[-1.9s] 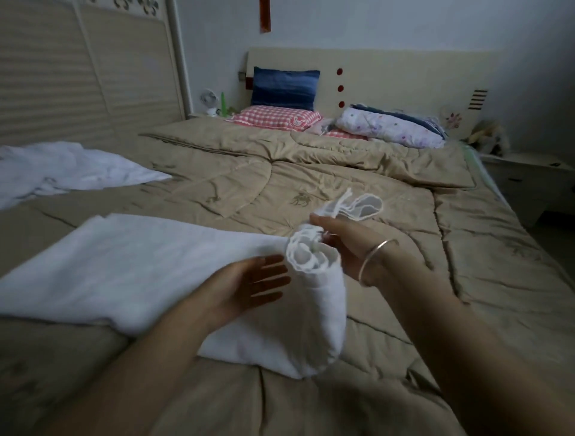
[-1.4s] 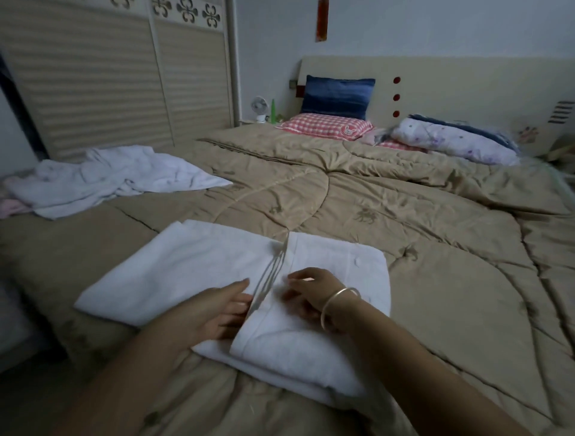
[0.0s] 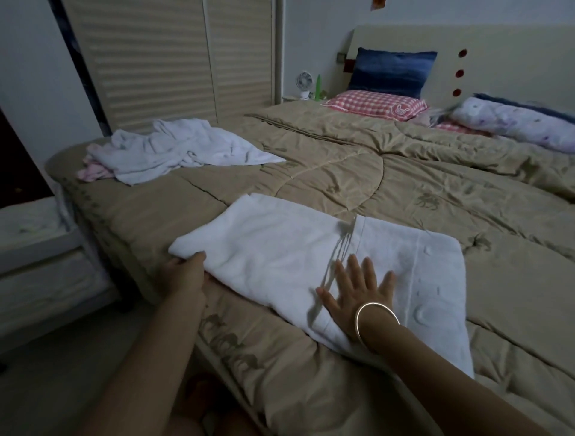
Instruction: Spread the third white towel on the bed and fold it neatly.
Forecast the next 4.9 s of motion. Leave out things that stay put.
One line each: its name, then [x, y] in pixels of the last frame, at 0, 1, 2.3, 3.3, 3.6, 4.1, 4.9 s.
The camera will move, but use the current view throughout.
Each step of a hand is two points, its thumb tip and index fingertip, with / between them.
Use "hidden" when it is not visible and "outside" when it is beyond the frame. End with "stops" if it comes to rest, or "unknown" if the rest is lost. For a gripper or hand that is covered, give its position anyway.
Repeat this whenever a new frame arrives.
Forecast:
white towel with banded border: [328, 270] [388, 281] [376, 287] [382, 284] [359, 269] [343, 290] [306, 268]
left hand: [208, 238]/[197, 246] [431, 327]/[454, 304] [486, 274]/[474, 274] [351, 302]/[319, 300] [304, 229]/[256, 215] [322, 306]/[299, 318] [265, 268]/[249, 271]
right hand: [320, 285]/[339, 256] [453, 256]/[447, 263] [458, 239]/[438, 252] [442, 276]/[448, 288] [412, 303]/[400, 306] [387, 261]/[384, 237] [365, 242]/[369, 250]

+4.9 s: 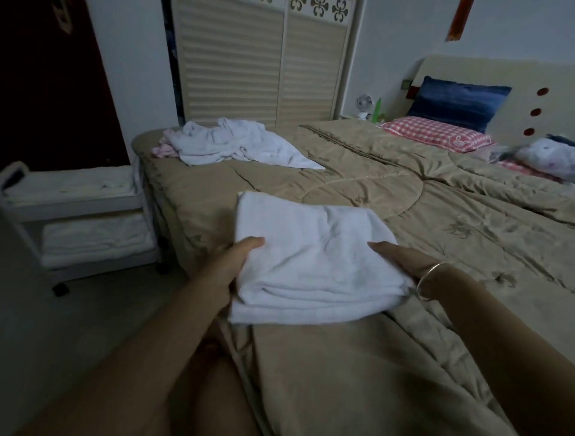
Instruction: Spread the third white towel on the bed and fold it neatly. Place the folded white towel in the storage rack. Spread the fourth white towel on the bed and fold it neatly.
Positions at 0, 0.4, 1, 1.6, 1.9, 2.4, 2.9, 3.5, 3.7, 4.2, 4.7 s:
white towel with banded border: [314, 259] [152, 209] [79, 182] [87, 180] [98, 177] stops
white towel with embossed flowers: [235, 144] [235, 144] [235, 144] [235, 144] [235, 144] [235, 144] [235, 144] [237, 148] [231, 144] [230, 158] [233, 170]
left hand: [268, 232]/[260, 242] [79, 198]/[94, 205] [5, 164]/[6, 167] [22, 174]/[17, 164] [61, 142]/[55, 132] [58, 155]/[64, 151] [168, 138]/[174, 128] [198, 162]/[204, 155] [191, 156]/[194, 151] [205, 178]/[211, 173] [220, 194]/[235, 189]
right hand: [367, 239]/[373, 252] [183, 178]/[194, 186] [105, 161]/[113, 168] [111, 169]/[126, 166] [80, 146]/[85, 135] [85, 159]/[94, 155] [209, 150]/[206, 143] [223, 162]/[224, 154] [214, 158]/[217, 159] [221, 152]/[231, 179] [255, 161]/[256, 167]

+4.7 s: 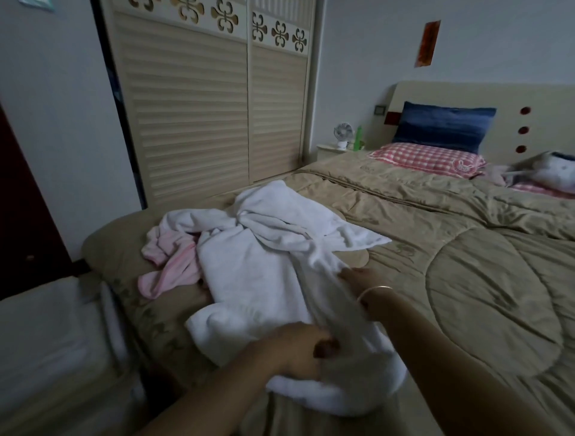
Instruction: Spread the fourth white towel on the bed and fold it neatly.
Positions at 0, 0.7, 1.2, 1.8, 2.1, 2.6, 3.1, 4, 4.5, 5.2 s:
white towel with embossed flowers: [279, 274] [284, 280] [273, 285] [304, 273] [343, 320] [340, 320] [344, 317] [392, 357] [372, 349] outside
left hand: [325, 370]/[336, 343] [364, 300]/[335, 297] [282, 367]/[286, 383] [344, 342]/[363, 332] [504, 432]/[487, 433] outside outside/[361, 404] outside outside unknown
right hand: [339, 272]/[338, 278] [395, 307]/[398, 332] [364, 256]/[359, 286] [510, 265]/[496, 271] outside outside outside outside outside unknown

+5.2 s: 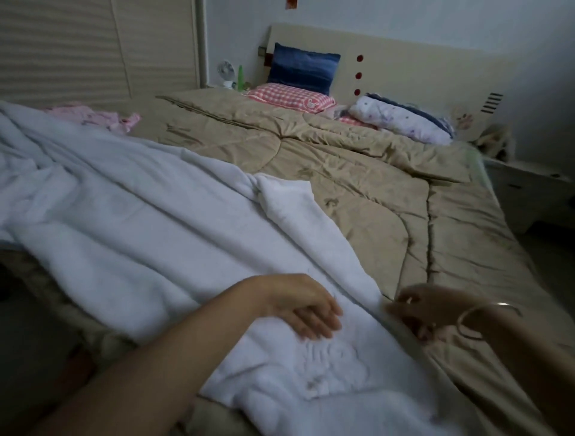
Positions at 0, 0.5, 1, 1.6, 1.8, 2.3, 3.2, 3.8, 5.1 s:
white towel with embossed flowers: [189, 247] [171, 242] [221, 212] [304, 219] [322, 211] [296, 215] [272, 246] [229, 241] [210, 235]
left hand: [327, 311]/[339, 317] [239, 213]/[249, 215] [251, 181]/[252, 180] [336, 187]/[326, 173] [349, 185]/[342, 162] [353, 199]/[348, 179] [345, 291]/[347, 271] [258, 360]/[262, 336] [216, 338]/[237, 310]
right hand: [386, 308]/[399, 318] [315, 210]/[322, 214] [319, 184]/[317, 192] [447, 184]/[451, 187] [468, 173]/[471, 173] [418, 217]/[431, 203] [395, 296]/[391, 282] [446, 357]/[435, 374] outside/[494, 422]

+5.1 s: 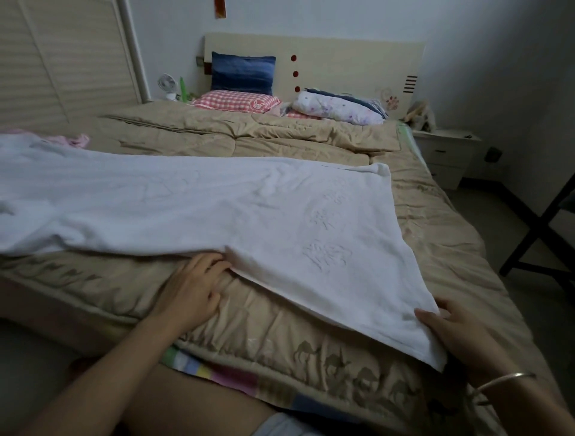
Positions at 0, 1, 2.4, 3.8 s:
white towel with embossed flowers: [193, 207] [200, 218] [170, 207] [74, 202]
left hand: [213, 291]/[226, 269] [222, 278]/[211, 282] outside outside
right hand: [413, 302]/[423, 294] [407, 314]/[422, 303] [92, 199]/[106, 187] [54, 153]/[65, 153]

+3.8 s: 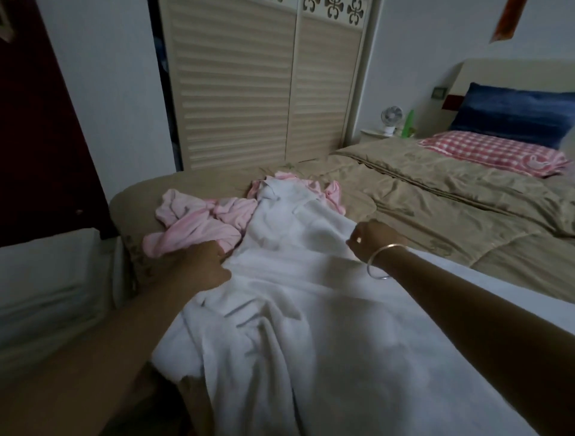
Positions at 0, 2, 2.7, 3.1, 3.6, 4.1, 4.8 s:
white towel with embossed flowers: [359, 337] [351, 230] [358, 262] [373, 293] outside outside outside
left hand: [230, 272]/[220, 252] [206, 190]/[187, 199] [148, 177]/[142, 181] [195, 223]/[199, 204] outside outside unknown
right hand: [347, 238]/[354, 235] [260, 222]/[266, 223] [216, 263]/[208, 266] [209, 311]/[212, 309] outside unknown

